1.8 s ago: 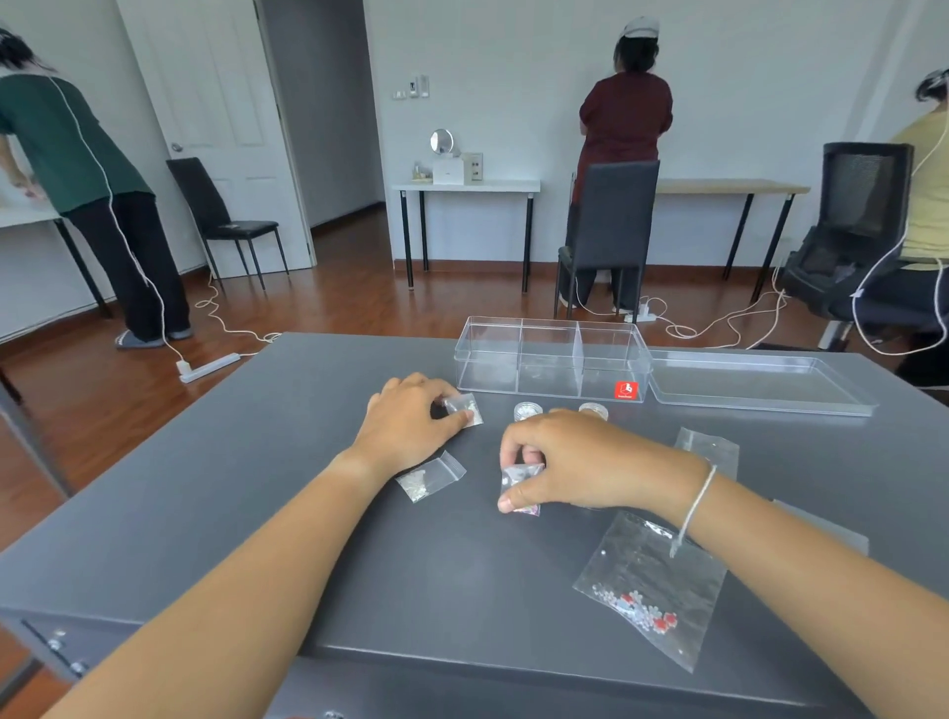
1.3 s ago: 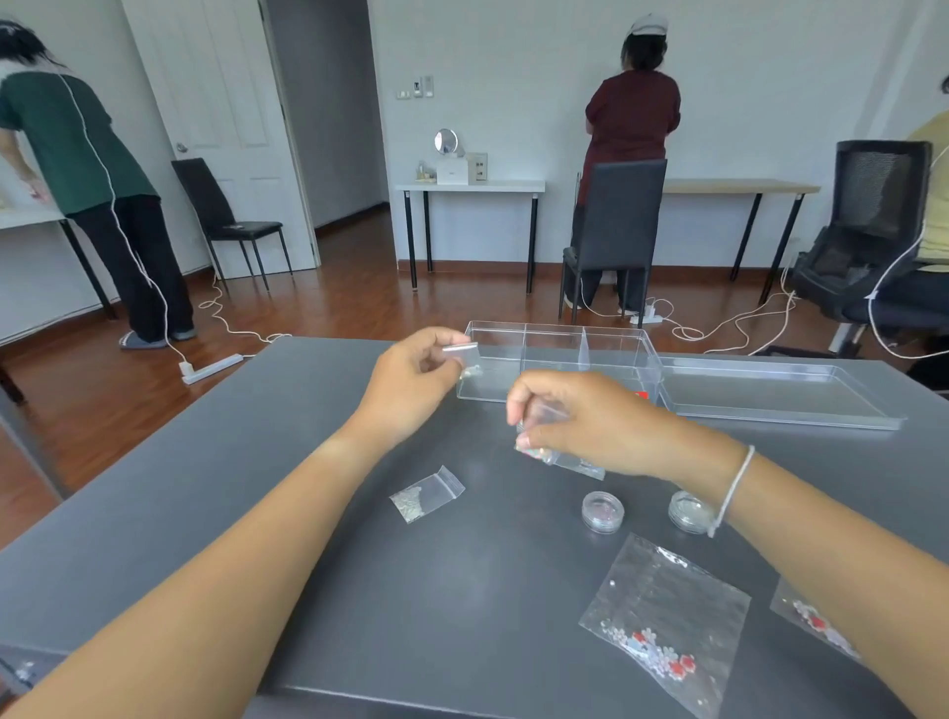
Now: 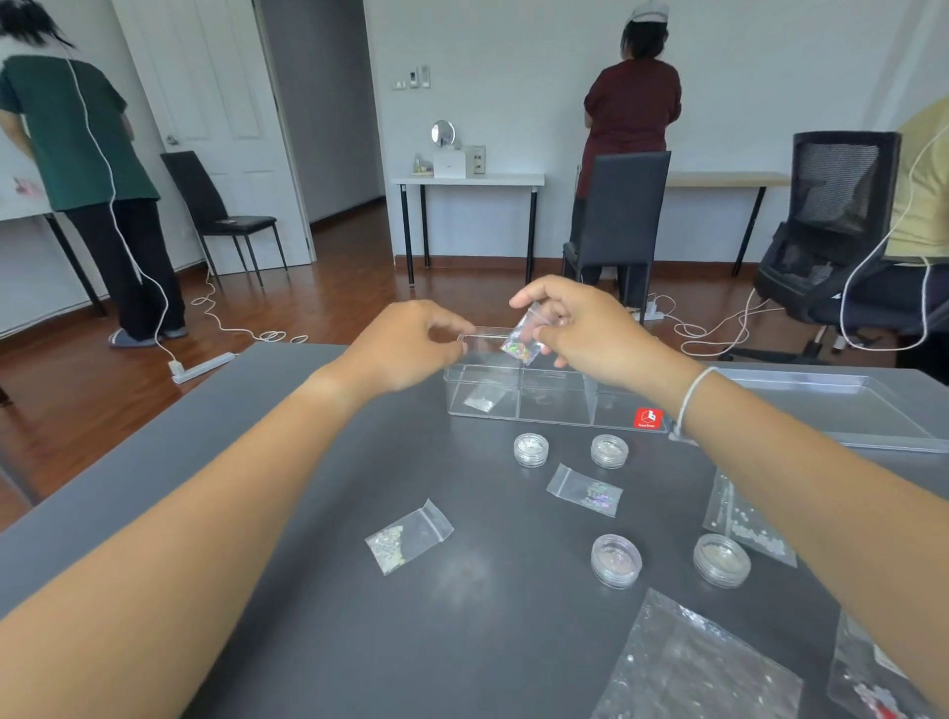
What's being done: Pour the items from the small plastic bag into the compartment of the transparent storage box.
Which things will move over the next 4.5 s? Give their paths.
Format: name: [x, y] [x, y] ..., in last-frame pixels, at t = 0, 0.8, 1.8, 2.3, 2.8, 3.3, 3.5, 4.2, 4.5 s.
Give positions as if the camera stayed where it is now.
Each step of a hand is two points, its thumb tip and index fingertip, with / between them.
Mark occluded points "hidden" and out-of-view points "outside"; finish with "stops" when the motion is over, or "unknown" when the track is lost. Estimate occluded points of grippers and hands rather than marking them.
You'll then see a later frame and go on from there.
tiny zip bag of pinkish beads: [525, 341] [489, 381] [498, 396] stops
tiny zip bag of white beads: [409, 537] [409, 537] [425, 493] [452, 440] [472, 348] [478, 340] [478, 371] [484, 390] [484, 390]
tiny zip bag of sparkly rhinestones: [584, 489] [584, 489] [584, 489] [577, 488] [569, 493] [562, 444] [565, 435] [568, 428] [535, 352]
left hand: [466, 341]/[479, 331] [437, 523]/[461, 498] [437, 466]/[438, 464] [449, 408]/[453, 407] [466, 321]/[475, 318] [468, 315]/[479, 312] [475, 344]/[487, 344] [468, 343]/[478, 353] [465, 373]/[464, 345]
right hand: [541, 329]/[508, 306] [488, 351]/[479, 361] [557, 469]/[532, 465] [564, 487]/[532, 478] [559, 462]/[548, 470] [570, 418]/[560, 421] [575, 409]/[562, 414] [579, 405]/[564, 404] [554, 333]/[537, 327]

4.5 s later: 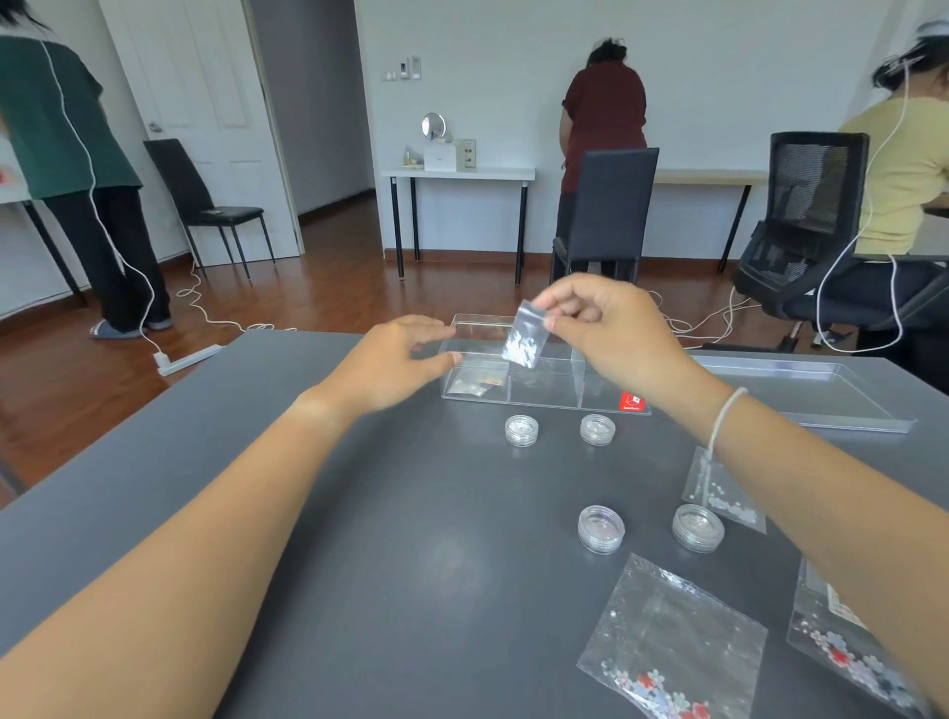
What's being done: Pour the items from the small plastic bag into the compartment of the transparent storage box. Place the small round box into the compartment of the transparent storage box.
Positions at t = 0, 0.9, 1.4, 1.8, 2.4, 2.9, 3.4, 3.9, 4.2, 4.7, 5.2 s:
tiny zip bag of sparkly rhinestones: [526, 335] [485, 369] stops
small round clear jar: [520, 430] [520, 430] [520, 430] [520, 430] [523, 432] [528, 429] [537, 321] [534, 351] [532, 357] stops
small round clear jar: [598, 430] [598, 430] [598, 430] [598, 430] [597, 432] [596, 422] [597, 403] [598, 372] [599, 385] [596, 332] [555, 348]
left hand: [459, 358]/[457, 331] [448, 365]/[460, 340] [446, 365]/[459, 342] [499, 369]/[517, 345] [527, 449]/[542, 432] [538, 438]/[544, 431] [542, 329]/[548, 323] [541, 356]/[542, 351] [537, 357]/[538, 351] [492, 341]/[502, 324] [450, 365]/[461, 351]
right hand: [544, 318]/[528, 312] [505, 335]/[482, 345] [544, 348]/[522, 349] [596, 403]/[580, 400] [587, 443]/[595, 433] [584, 431]/[592, 422] [585, 414]/[600, 406] [590, 381]/[599, 372] [588, 393]/[600, 383] [581, 340]/[593, 329] [550, 341]/[558, 343]

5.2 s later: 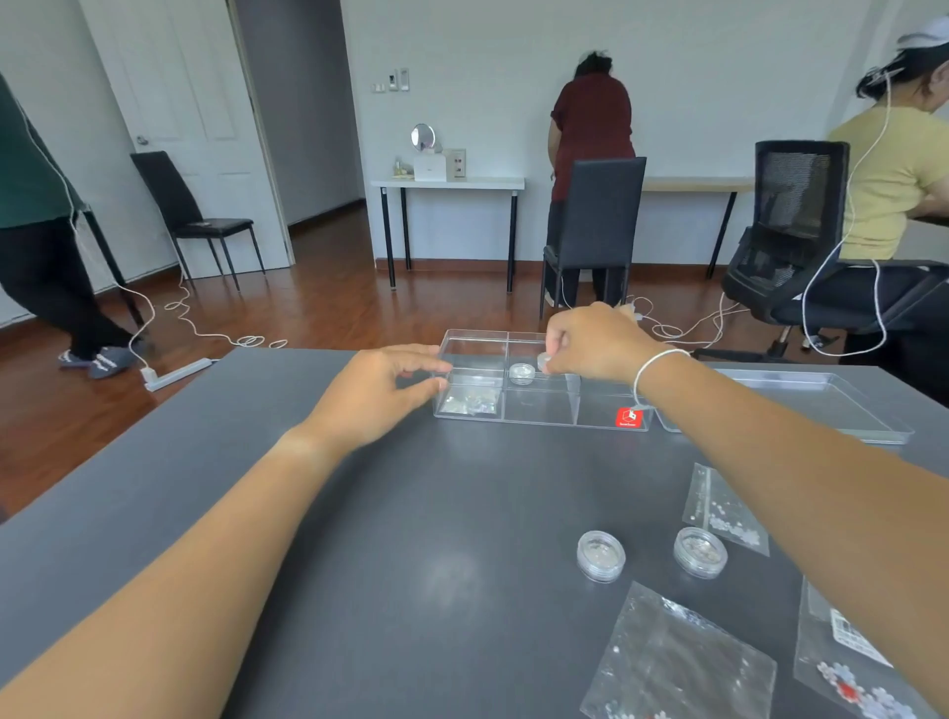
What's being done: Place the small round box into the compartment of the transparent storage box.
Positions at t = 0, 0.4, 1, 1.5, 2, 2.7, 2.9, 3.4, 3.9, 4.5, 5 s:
small round clear jar: [549, 363] [548, 377] [553, 383] stops
small round clear jar: [601, 556] [601, 556] [601, 556] [601, 556] [594, 529] [531, 355] [525, 367] [522, 393] stops
small round clear jar: [700, 551] [700, 551] [700, 551] [700, 551] [681, 525] [646, 460] [651, 456] [649, 458] [646, 448] [552, 365] [553, 390]
left hand: [443, 384]/[453, 369] [442, 382]/[454, 371] [524, 398]/[545, 381] [610, 565]/[630, 521] [601, 555]/[631, 516] [538, 359]/[543, 348] [538, 373]/[541, 365] [532, 401]/[531, 388] [525, 362]/[530, 355] [448, 387]/[456, 374] [446, 387]/[458, 374]
right hand: [543, 357]/[552, 358] [541, 374]/[555, 368] [600, 423]/[610, 425] [678, 573]/[660, 530] [665, 539]/[657, 511] [637, 476]/[642, 453] [644, 475]/[652, 451] [642, 474]/[649, 452] [639, 462]/[651, 442] [543, 371]/[545, 359] [541, 400]/[549, 387]

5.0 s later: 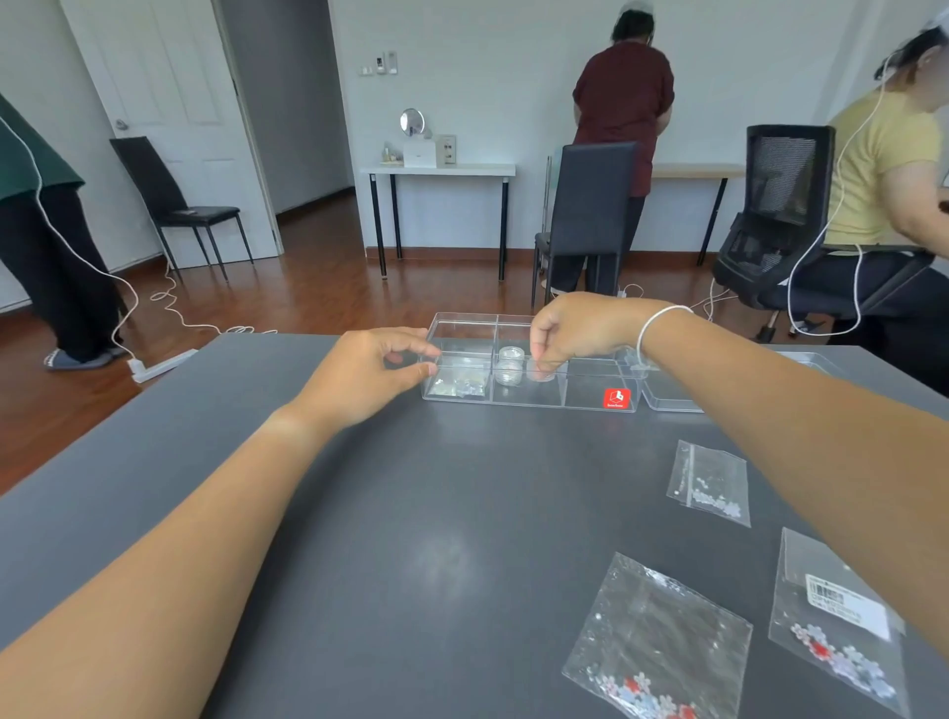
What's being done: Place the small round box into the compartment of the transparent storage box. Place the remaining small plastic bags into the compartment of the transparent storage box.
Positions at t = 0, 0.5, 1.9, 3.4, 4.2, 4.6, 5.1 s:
large clear bag of flower charms: [660, 642] [660, 642] [654, 641] [610, 478] [604, 324] [602, 360] [598, 362]
medium zip bag of white flower charms: [710, 482] [710, 482] [711, 495] [718, 514] [708, 476] stops
left hand: [433, 368]/[446, 354] [435, 366]/[448, 353] [656, 596]/[675, 570] [585, 431]/[612, 420] [594, 281]/[601, 282] [584, 327]/[595, 339] [583, 325]/[586, 322]
right hand: [528, 380]/[536, 367] [536, 357]/[543, 352] [661, 480]/[657, 443] [688, 483]/[686, 474] [682, 426]/[695, 427] stops

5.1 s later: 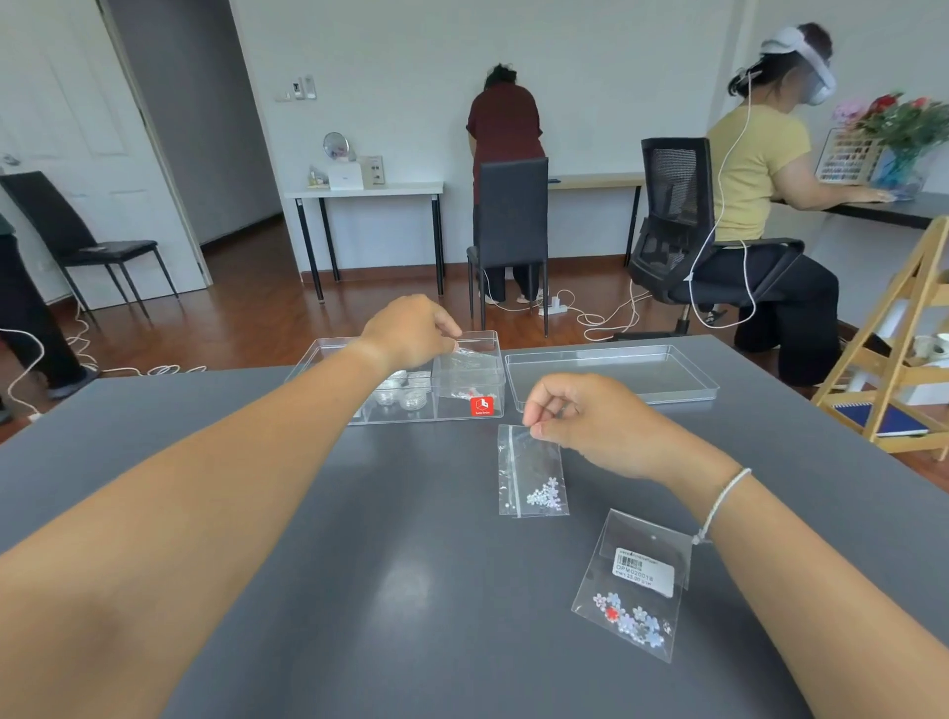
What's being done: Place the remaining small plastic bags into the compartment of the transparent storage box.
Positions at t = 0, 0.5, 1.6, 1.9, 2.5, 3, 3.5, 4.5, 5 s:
medium zip bag of white flower charms: [531, 471] [502, 344] [467, 371] [467, 371] [467, 371] [467, 371] [467, 371] [467, 371] hidden
flower charm bag with barcode label: [635, 581] [635, 581] [635, 581] [635, 581] [635, 581] [619, 559] [606, 542] [455, 317] [467, 379]
left hand: [453, 339]/[459, 335] [333, 369]/[339, 351] [301, 385]/[309, 371] [301, 384]/[306, 370] [299, 388]/[305, 370] [303, 394]/[308, 370] [301, 394]/[307, 372] [287, 384]/[299, 369] [298, 385]/[308, 372]
right hand: [525, 424]/[524, 428] [528, 319]/[521, 315] [477, 352]/[462, 351] [508, 389]/[497, 389] [594, 547]/[566, 509] [584, 534]/[602, 498] [600, 507]/[591, 483] [480, 288]/[469, 278] [470, 348]/[460, 341]

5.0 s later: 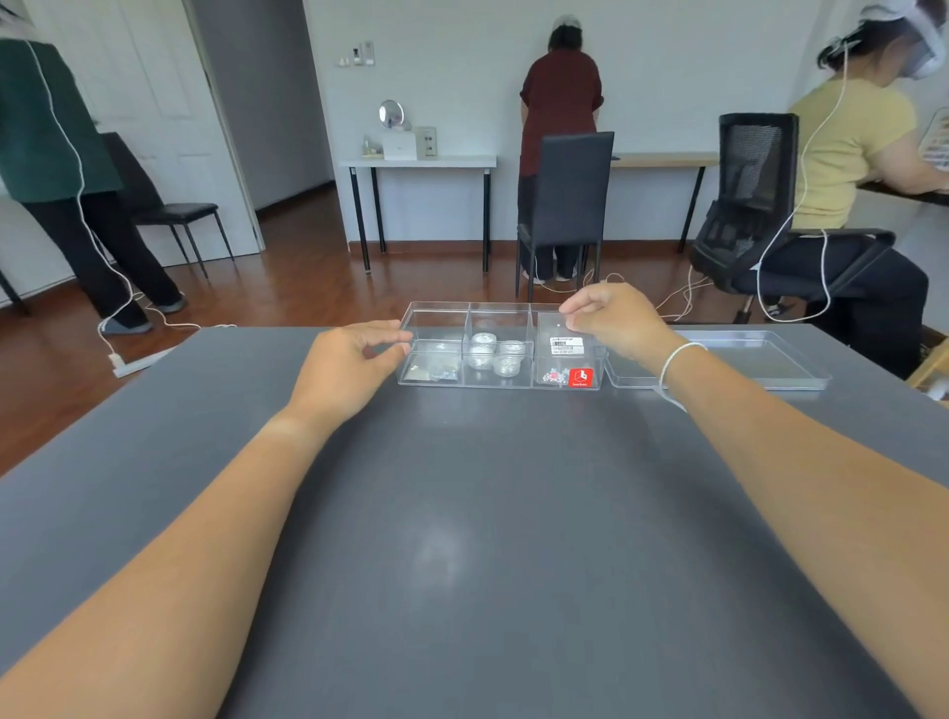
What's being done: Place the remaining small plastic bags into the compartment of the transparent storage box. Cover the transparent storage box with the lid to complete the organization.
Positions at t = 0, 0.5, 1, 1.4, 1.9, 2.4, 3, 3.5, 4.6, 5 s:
transparent rectangular lid: [716, 360] [716, 360] [716, 360] [716, 360] [715, 361] [754, 338] [645, 293] [510, 266] [509, 281] [496, 283]
left hand: [404, 343]/[412, 332] [404, 343]/[412, 332] [438, 328]/[448, 311] [675, 395]/[681, 365] [658, 389]/[664, 370] [659, 360]/[679, 338] [533, 313]/[545, 279] [396, 274]/[395, 255] [440, 333]/[389, 250] [426, 316]/[384, 264]
right hand: [568, 320]/[556, 312] [581, 310]/[565, 300] [746, 350]/[722, 345] [812, 393]/[794, 376] [826, 391]/[802, 395] [875, 339]/[862, 339] [774, 299]/[774, 299] [634, 275]/[623, 233] [624, 283]/[626, 276] [579, 327]/[603, 267]

